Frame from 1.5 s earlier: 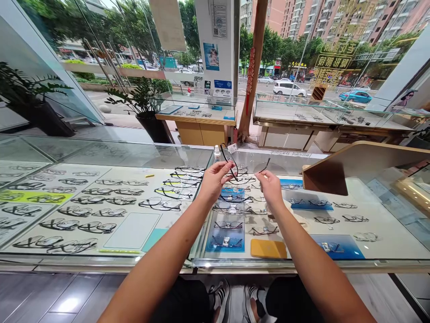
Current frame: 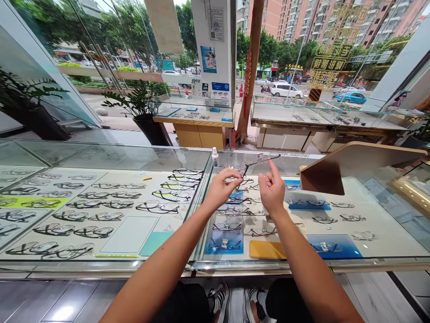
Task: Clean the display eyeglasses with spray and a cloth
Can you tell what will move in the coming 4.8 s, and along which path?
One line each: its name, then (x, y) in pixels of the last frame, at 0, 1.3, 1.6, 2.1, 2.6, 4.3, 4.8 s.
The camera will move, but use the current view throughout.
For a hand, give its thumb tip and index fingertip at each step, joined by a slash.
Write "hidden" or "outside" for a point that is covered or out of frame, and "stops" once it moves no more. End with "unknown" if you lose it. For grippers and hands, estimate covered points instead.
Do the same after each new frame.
black-framed eyeglasses: (251, 169) (268, 171) (267, 171) (267, 170) (251, 175) (262, 169) (265, 168)
small white spray bottle: (215, 157) (215, 154) (216, 155) (220, 163) (221, 176) (213, 160) (210, 168)
left hand: (244, 179)/(242, 181) (221, 157)/(211, 148) (220, 160)/(217, 155) (227, 164)/(226, 159) (220, 159)/(226, 182) (218, 167)/(216, 164) (214, 176)/(212, 169)
right hand: (261, 174)/(268, 158) (256, 173)/(254, 173) (256, 173)/(253, 173) (257, 173)/(254, 173) (247, 180)/(246, 180) (259, 172)/(256, 175) (261, 171)/(259, 173)

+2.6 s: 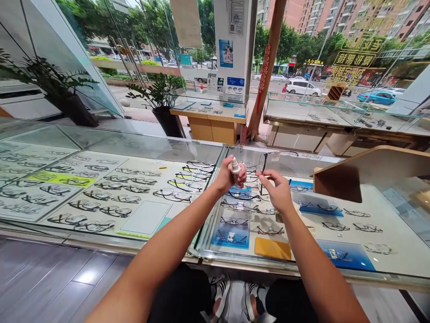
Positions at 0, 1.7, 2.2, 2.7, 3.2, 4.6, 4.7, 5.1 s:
black-framed eyeglasses: (263, 172) (276, 167) (279, 166) (294, 161) (295, 162) (266, 170) (264, 171) (259, 175)
small white spray bottle: (235, 170) (226, 154) (222, 162) stops
beige cleaning cloth: (278, 215) (278, 215) (278, 215) (278, 215) (278, 215) (255, 163) (255, 164) (252, 170)
left hand: (234, 153)/(239, 176) (230, 162)/(228, 158) (225, 170)/(224, 163) (240, 165)/(236, 151) (275, 228)/(281, 225) (255, 165)/(248, 168) (254, 166)/(249, 170) (255, 166)/(246, 173)
right hand: (260, 176)/(258, 176) (272, 169)/(269, 172) (275, 168)/(272, 171) (288, 163)/(285, 165) (290, 163)/(288, 164) (264, 176)/(262, 181) (262, 177)/(260, 182) (257, 182)/(256, 187)

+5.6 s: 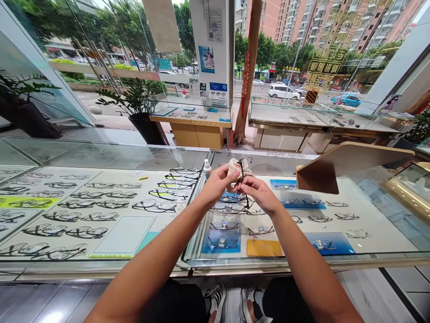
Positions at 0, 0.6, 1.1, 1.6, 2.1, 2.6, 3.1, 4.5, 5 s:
beige cleaning cloth: (238, 170) (242, 179) (240, 177) (236, 174) (236, 178) (237, 179) (238, 178) (232, 172) (233, 172)
left hand: (241, 171)/(240, 173) (237, 168)/(236, 181) (243, 180)/(239, 179) (242, 178)/(240, 171) (239, 173)/(239, 178) (239, 172)/(239, 179) (238, 170)/(237, 180) (232, 167)/(232, 167) (233, 167)/(234, 167)

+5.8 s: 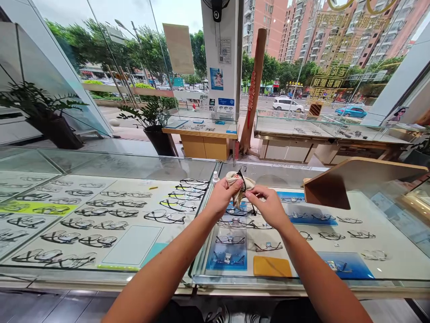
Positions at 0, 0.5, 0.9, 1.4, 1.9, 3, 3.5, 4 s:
black-framed eyeglasses: (241, 187) (244, 191) (262, 182) (257, 183) (257, 181) (258, 181) (257, 181) (282, 172)
beige cleaning cloth: (238, 185) (242, 188) (244, 187) (252, 204) (253, 196) (248, 200) (251, 207) (257, 207)
left hand: (243, 181)/(243, 182) (247, 183)/(243, 189) (243, 178)/(249, 183) (257, 190)/(256, 201) (262, 199)/(257, 198) (257, 193)/(255, 194) (257, 194)/(254, 198) (264, 203)/(263, 208)
right hand: (245, 194)/(243, 198) (245, 198)/(243, 199) (262, 186)/(258, 189) (258, 186)/(255, 189) (259, 185)/(255, 188) (258, 186)/(254, 187) (257, 186)/(254, 187) (285, 173)/(283, 174)

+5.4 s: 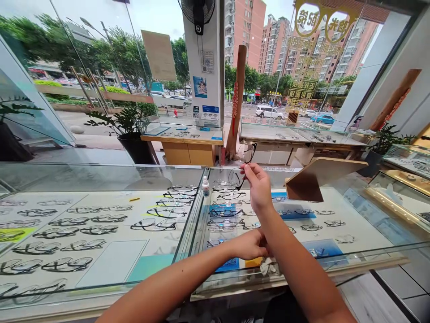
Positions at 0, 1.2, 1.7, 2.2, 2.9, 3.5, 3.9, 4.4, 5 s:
black-framed eyeglasses: (236, 176) (235, 173) (225, 185) (225, 185) (225, 177) stops
left hand: (276, 262)/(280, 255) (225, 180)/(219, 187) (228, 192)/(221, 176) (225, 191)/(221, 177) (218, 183)/(204, 172) stops
right hand: (246, 166)/(242, 168) (242, 178)/(238, 181) (235, 187)/(230, 188) (235, 186)/(233, 187) (234, 185)/(243, 173) stops

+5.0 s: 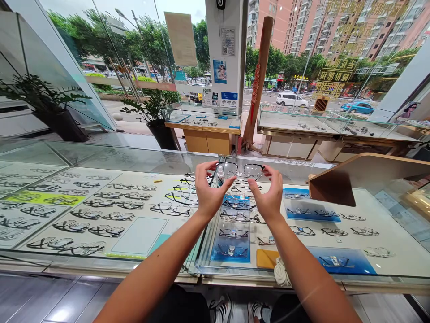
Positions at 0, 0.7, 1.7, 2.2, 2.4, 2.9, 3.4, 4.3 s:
left hand: (236, 176)/(219, 163) (236, 176)/(221, 162) (236, 176)/(219, 162) (235, 177)/(216, 162) (235, 178)/(215, 162) (233, 174)/(217, 160) (235, 177)/(222, 161) (240, 183)/(234, 166)
right hand: (250, 179)/(262, 167) (251, 179)/(265, 166) (250, 179)/(263, 166) (250, 179)/(262, 163) (249, 179)/(259, 164) (253, 177)/(261, 162) (266, 169)/(260, 170) (252, 178)/(249, 179)

